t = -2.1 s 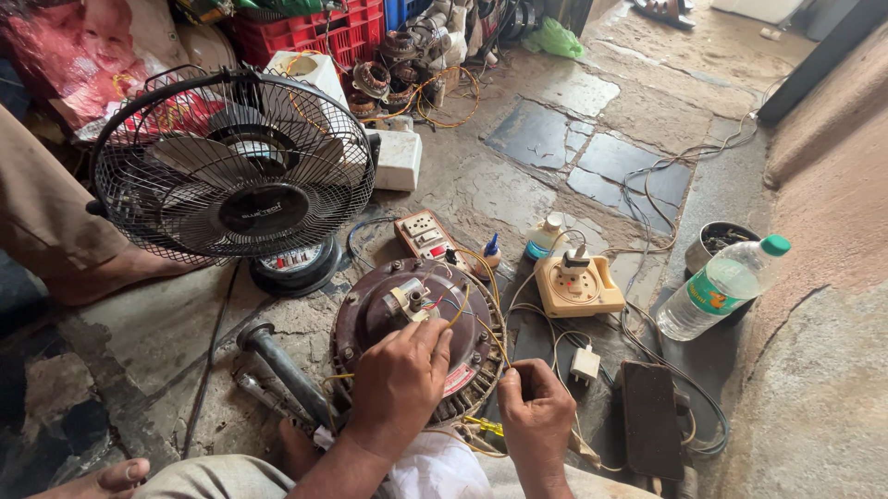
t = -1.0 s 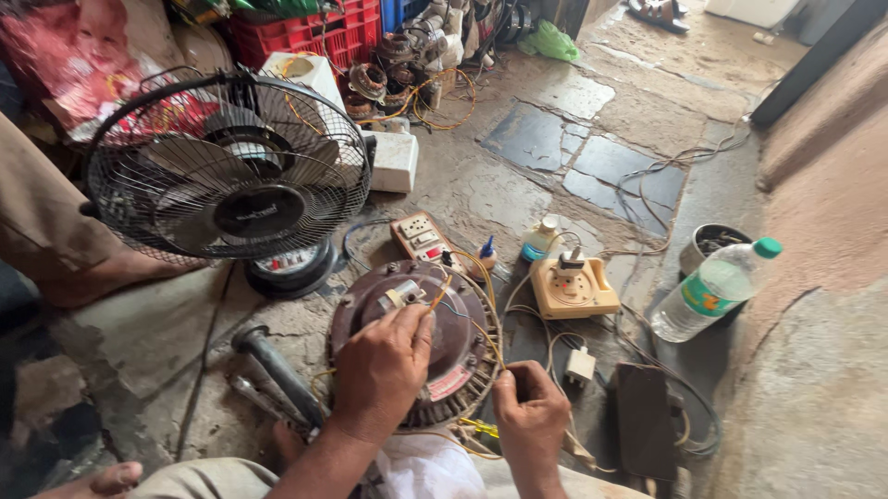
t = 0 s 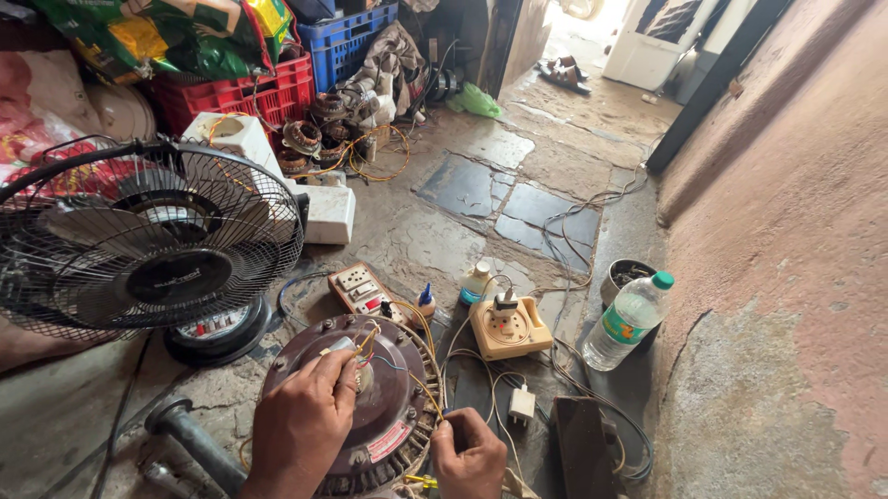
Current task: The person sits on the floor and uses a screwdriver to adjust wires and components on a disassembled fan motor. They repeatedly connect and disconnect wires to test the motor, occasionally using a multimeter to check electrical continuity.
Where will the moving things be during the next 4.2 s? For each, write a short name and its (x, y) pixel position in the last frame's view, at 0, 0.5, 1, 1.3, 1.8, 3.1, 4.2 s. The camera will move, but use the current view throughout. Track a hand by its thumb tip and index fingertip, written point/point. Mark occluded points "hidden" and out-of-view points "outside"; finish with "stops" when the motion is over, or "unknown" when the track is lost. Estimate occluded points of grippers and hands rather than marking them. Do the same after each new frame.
yellow test wire with black plug: (433, 402) (441, 405) (437, 403) (432, 408) (397, 400) stops
right hand: (445, 423)/(443, 428) (447, 422)/(443, 428) (449, 421)/(443, 428) (440, 424)/(436, 418) (413, 424)/(412, 415) stops

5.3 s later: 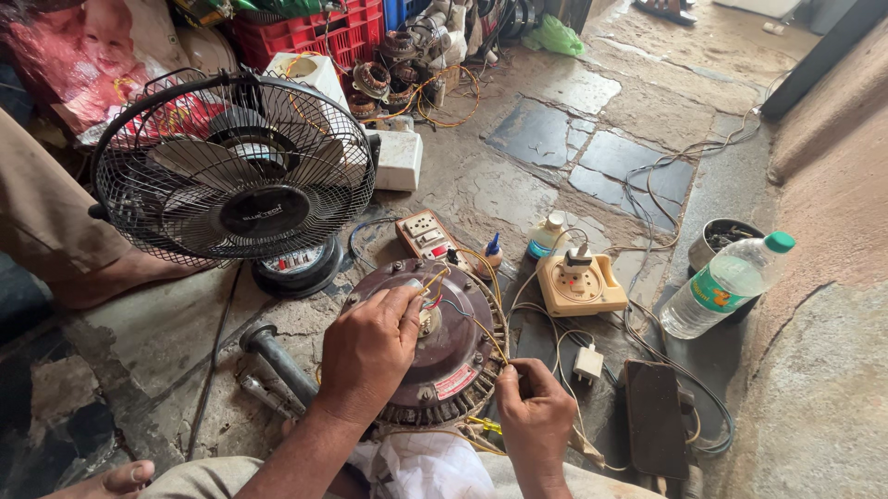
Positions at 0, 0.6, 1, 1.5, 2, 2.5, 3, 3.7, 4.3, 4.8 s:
yellow test wire: (430, 283) (431, 280) (431, 281) (407, 363) (369, 381) (310, 316) (336, 338) (345, 338) (346, 335) (308, 324)
yellow test wire with black plug: (497, 347) (499, 347) (499, 347) (503, 372) (421, 448) (480, 274) (480, 274) hidden hidden (532, 359)
left hand: (419, 304)/(415, 291) (419, 300)/(415, 287) (419, 300)/(415, 288) (417, 385)/(421, 383) (378, 402)/(388, 404) (314, 334)/(317, 336) (335, 358)/(336, 355) (345, 357)/(348, 354) (347, 352)/(350, 351) (317, 335)/(276, 302)
right hand: (509, 366)/(505, 368) (509, 366)/(507, 365) (510, 366)/(508, 366) (493, 389)/(493, 386) (438, 443)/(440, 436) (508, 259)/(510, 240) (455, 270)/(465, 251) (470, 272)/(479, 267) (470, 266)/(477, 266) (519, 277)/(522, 268)

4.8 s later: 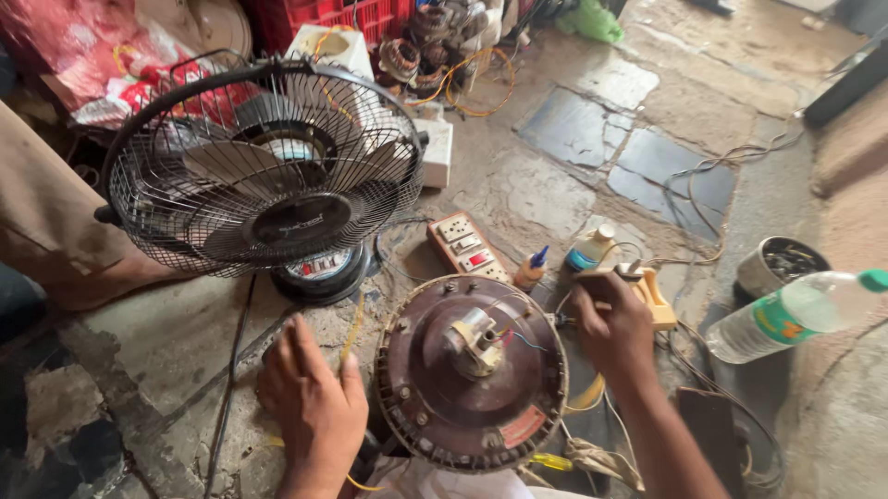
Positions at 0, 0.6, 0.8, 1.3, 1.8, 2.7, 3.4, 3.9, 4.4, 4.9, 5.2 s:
yellow test wire: (347, 347) (371, 371) stops
yellow test wire with black plug: (590, 391) (591, 361) (592, 352) (592, 331) stops
thin motor lead wires: (519, 334) (524, 313) (528, 312) (531, 345) (531, 344) (526, 343) (540, 339) (542, 349) stops
left hand: (351, 355)/(306, 317) (515, 311)/(521, 297) (522, 316)/(525, 300) (531, 340)/(525, 328) (527, 324)/(514, 324) (526, 322)/(525, 301) (532, 336)/(534, 329) (530, 351)/(531, 343) stops
right hand: (568, 294)/(569, 284) (534, 319)/(533, 314) (535, 333)/(540, 320) (536, 352)/(538, 355) (542, 357)/(542, 352) (544, 355)/(544, 348) (552, 347)/(553, 340) (562, 346)/(560, 361) (555, 364)/(567, 353) (559, 365)/(568, 355) (558, 358)/(550, 359)

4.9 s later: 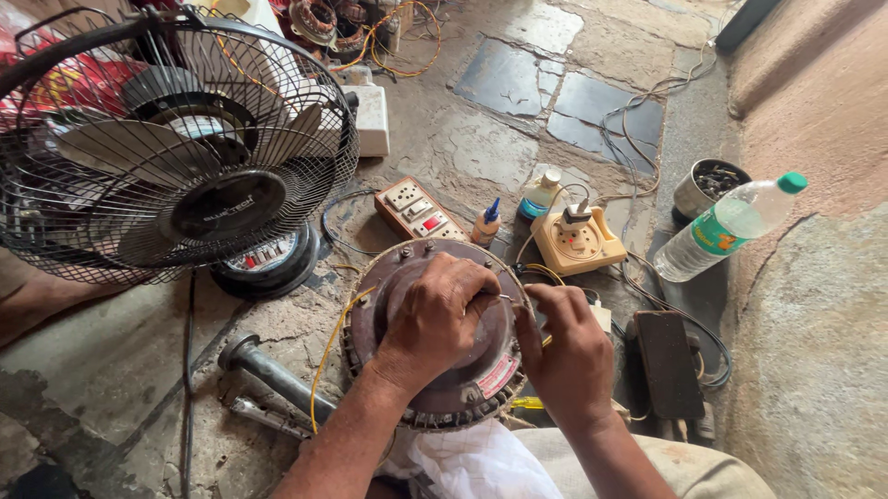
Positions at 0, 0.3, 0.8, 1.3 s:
right hand: (520, 310)/(527, 298) (519, 304)/(511, 307) (515, 303)/(515, 302) (512, 318)/(522, 311)

